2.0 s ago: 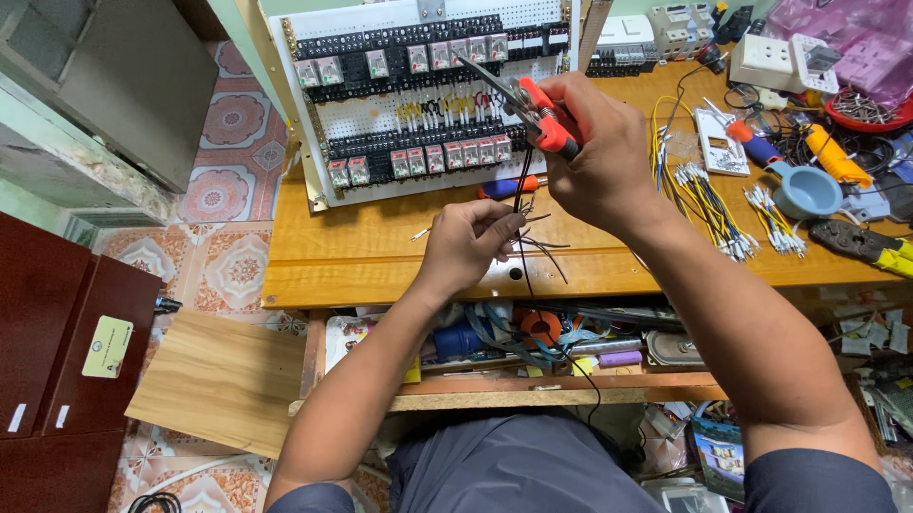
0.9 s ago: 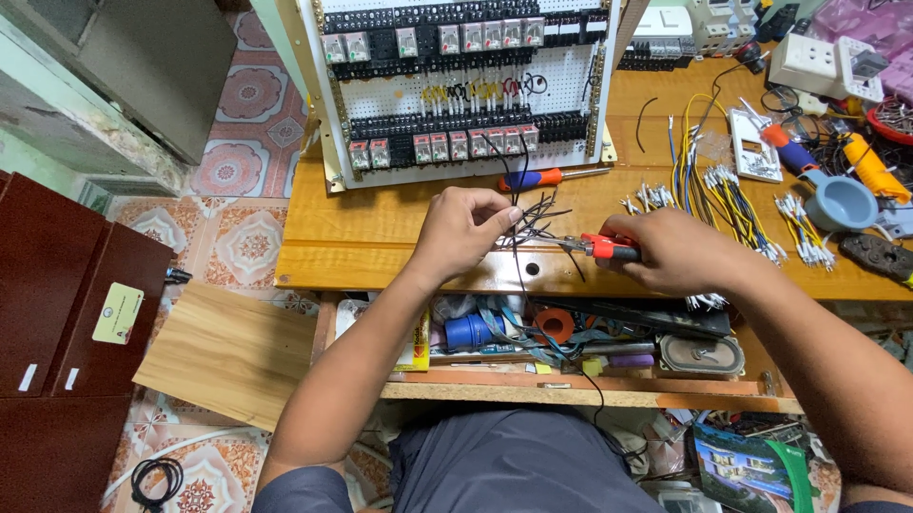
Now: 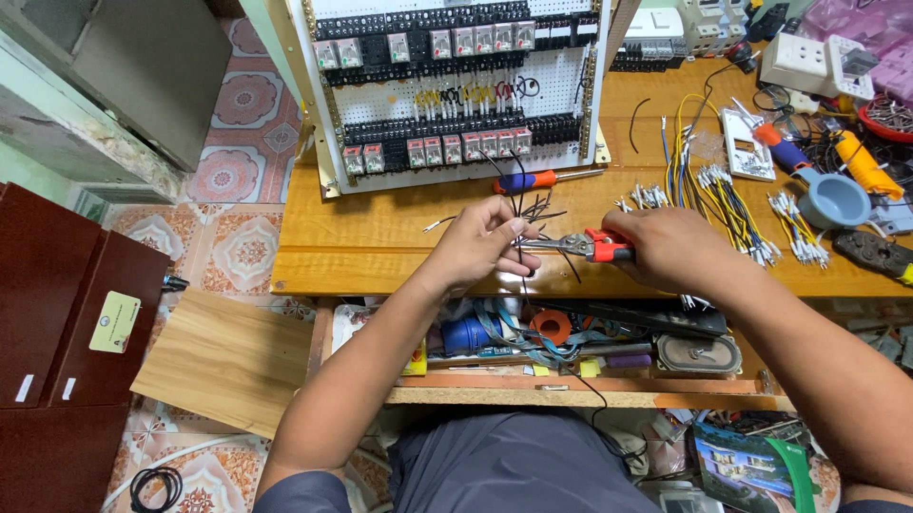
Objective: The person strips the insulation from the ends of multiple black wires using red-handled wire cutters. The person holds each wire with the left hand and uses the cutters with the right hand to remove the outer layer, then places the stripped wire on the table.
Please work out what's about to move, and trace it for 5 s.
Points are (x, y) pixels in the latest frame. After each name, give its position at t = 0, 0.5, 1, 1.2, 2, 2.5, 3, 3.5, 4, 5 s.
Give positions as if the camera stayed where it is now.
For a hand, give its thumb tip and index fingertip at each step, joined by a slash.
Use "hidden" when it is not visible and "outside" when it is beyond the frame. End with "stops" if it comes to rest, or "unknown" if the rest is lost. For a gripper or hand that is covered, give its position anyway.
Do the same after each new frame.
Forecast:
red-handled wire cutters: (586, 245) (592, 223) (615, 204) (640, 199) (650, 197) (639, 199) (643, 204) (634, 231) (630, 237) (596, 155)
long black wire: (521, 256) (536, 263) (565, 270) (579, 275) (564, 272) (548, 272) (550, 277) (551, 278) (554, 276) (554, 259)
left hand: (519, 219)/(518, 228) (525, 212)/(526, 221) (495, 233)/(496, 229) (485, 234)/(489, 229) (571, 259)/(569, 252) (549, 274)/(548, 267) (563, 266)/(566, 244) (565, 253)/(565, 249) (573, 249)/(571, 246) (567, 217)/(567, 206)
right hand: (617, 264)/(610, 240) (562, 272)/(563, 250) (561, 262)/(567, 238) (581, 256)/(590, 234) (580, 237)/(592, 222) (574, 239)/(586, 220) (578, 238)/(588, 217) (574, 241)/(589, 214) (577, 237)/(585, 231) (567, 204)/(573, 192)

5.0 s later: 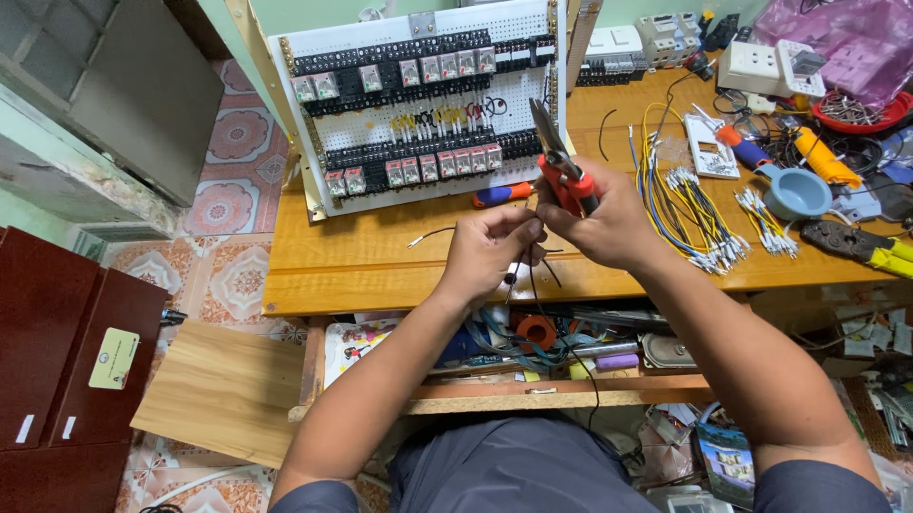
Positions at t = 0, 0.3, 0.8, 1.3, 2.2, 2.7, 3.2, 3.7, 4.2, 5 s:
red-handled wire cutters: (561, 164) (540, 99) (528, 81) (567, 163) (579, 224) (573, 247) (557, 241) (620, 216) (610, 193) (612, 172)
long black wire: (532, 264) (539, 240) (538, 241) (523, 243) (518, 247) (528, 270) (523, 270) (570, 279) (546, 266) (505, 261)
left hand: (542, 224)/(542, 214) (540, 224)/(547, 220) (539, 224)/(543, 223) (495, 202)/(496, 199) (505, 212)/(503, 207) (508, 224)/(498, 229) (499, 220)/(496, 225) (470, 230)/(470, 220) (543, 246)/(541, 242) (504, 249)/(500, 244)
right hand: (538, 210)/(542, 199) (531, 155)/(540, 146) (528, 126)/(522, 111) (576, 192)/(601, 191) (599, 238)/(628, 225) (599, 250)/(615, 230) (528, 283)/(531, 277) (569, 267)/(576, 251) (546, 224)/(558, 206) (543, 215)/(552, 193)

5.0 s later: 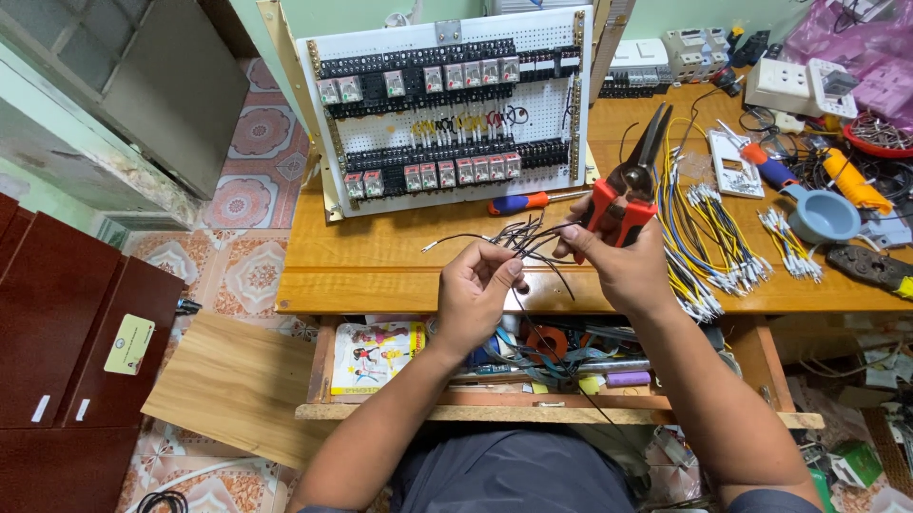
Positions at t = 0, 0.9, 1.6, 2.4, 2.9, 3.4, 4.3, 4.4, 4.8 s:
red-handled wire cutters: (632, 187) (640, 217) (602, 241) (589, 252) (592, 251) (620, 237) (623, 236) (629, 234) (724, 144)
long black wire: (519, 271) (530, 275) (520, 293) (531, 293) (534, 295) (535, 295) (551, 266) (555, 262) (582, 284)
left hand: (518, 259)/(514, 254) (533, 272)/(531, 271) (547, 266)/(551, 259) (548, 259)/(553, 243) (553, 262)/(554, 237) (552, 263)/(560, 238) (554, 262)/(567, 240) (556, 258)/(565, 242) (591, 259)/(601, 252)
right hand: (560, 227)/(570, 205) (562, 244)/(574, 223) (546, 262)/(557, 252) (552, 240)/(564, 237) (551, 240)/(561, 238) (559, 240)/(574, 233) (562, 239)/(570, 234) (571, 237)/(577, 232) (645, 168)/(649, 160)

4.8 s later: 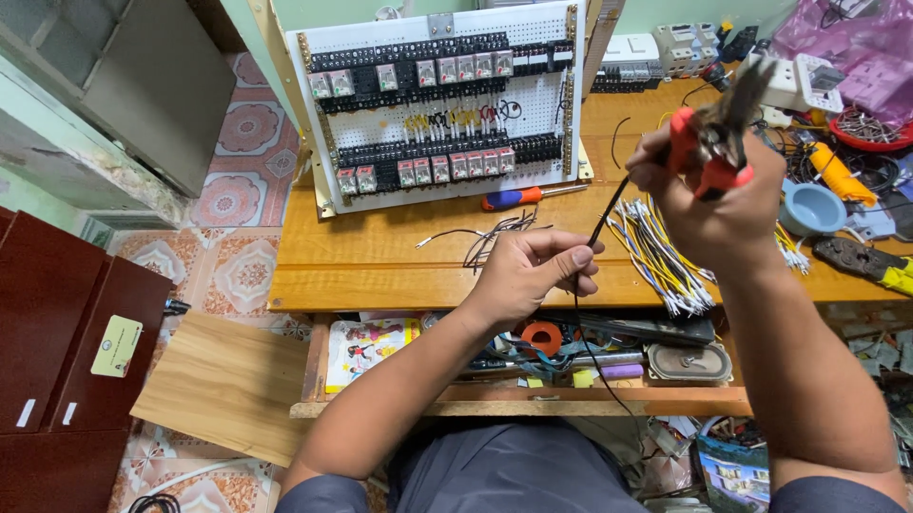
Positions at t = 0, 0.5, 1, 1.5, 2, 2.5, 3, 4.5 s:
red-handled wire cutters: (718, 138) (628, 67) (560, 89) (579, 226) (577, 232) (578, 229) (575, 231) (585, 242)
long black wire: (578, 278) (547, 251) (521, 252) (513, 254) (508, 254) (514, 253) (514, 258) (576, 309)
left hand: (587, 254)/(596, 247) (554, 222)/(558, 219) (524, 220)/(525, 220) (493, 202)/(491, 197) (503, 211)/(502, 206) (510, 211)/(509, 208) (507, 214)/(507, 209) (489, 229)/(489, 225)
right hand: (640, 163)/(644, 154) (595, 120)/(594, 111) (547, 137)/(550, 129) (596, 243)/(599, 230) (607, 248)/(600, 236) (586, 253)/(601, 238) (589, 256)/(590, 230) (552, 297)/(556, 277)

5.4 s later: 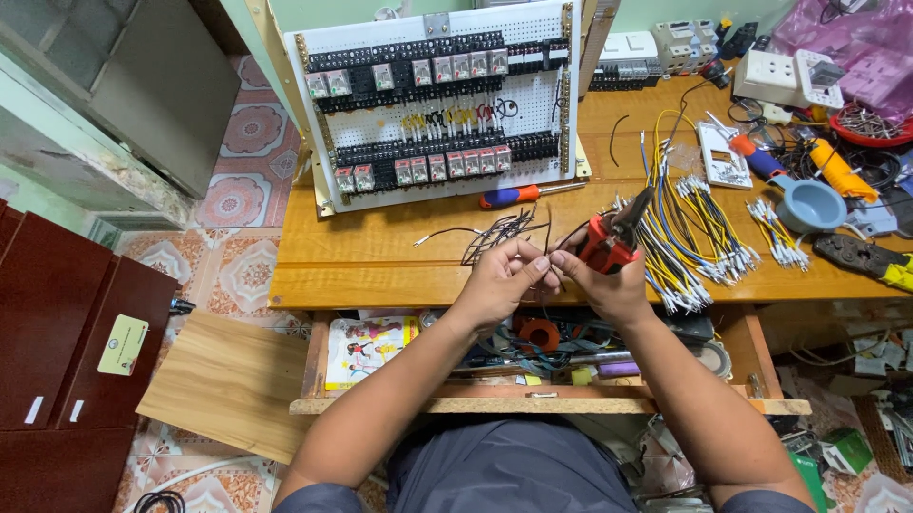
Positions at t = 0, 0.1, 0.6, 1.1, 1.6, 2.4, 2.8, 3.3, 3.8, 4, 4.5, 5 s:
red-handled wire cutters: (616, 235) (626, 227) (651, 206) (639, 212) (648, 225) (632, 255) (630, 251) (638, 224) (604, 150) (576, 125) (553, 105) (566, 88)
long black wire: (546, 264) (551, 263) (551, 278) (544, 294) (533, 304) (558, 269) (558, 267) (557, 252) (540, 227) (523, 217) (506, 238) (503, 243)
left hand: (547, 258)/(548, 260) (550, 265)/(551, 263) (547, 286)/(551, 282) (566, 265)/(571, 262) (569, 276)/(570, 275) (563, 266)/(568, 256) (559, 265)/(570, 250) (547, 256)/(557, 247) (535, 235)/(541, 228) (521, 221)/(524, 214) (517, 220)/(517, 219) (516, 225)/(511, 229)
right hand: (547, 257)/(566, 241) (557, 250)/(573, 233) (570, 242)/(587, 228) (561, 249)/(583, 232) (570, 248)/(589, 229) (563, 245)/(584, 238) (566, 241)/(584, 236) (577, 237)/(591, 225) (567, 171)/(571, 158) (568, 150)/(562, 144) (554, 142)/(545, 131) (532, 139)/(547, 125)

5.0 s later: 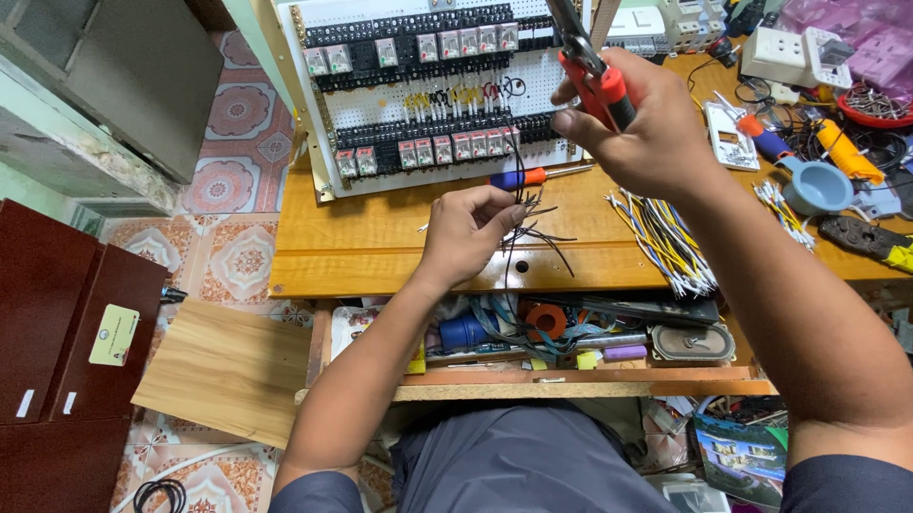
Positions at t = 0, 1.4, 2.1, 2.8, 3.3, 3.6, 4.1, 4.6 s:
red-handled wire cutters: (586, 63) (578, 240) (577, 243) (589, 231) (575, 221) (617, 204) (630, 204) (625, 196)
long black wire: (514, 228) (509, 248) (509, 251) (496, 257) (537, 279) (573, 289) (548, 245) (555, 253)
left hand: (527, 209)/(521, 213) (514, 210)/(515, 207) (517, 217)/(515, 213) (508, 206)/(503, 215) (508, 228)/(504, 233) (486, 236)/(493, 229) (546, 249)/(547, 245) (547, 270)/(551, 264)
right hand: (549, 118)/(564, 104) (591, 259)/(588, 240) (592, 262)/(591, 244) (574, 256)/(571, 236) (535, 280)/(534, 253) (568, 269)/(567, 245) (563, 241)/(575, 222) (566, 234)/(577, 214)

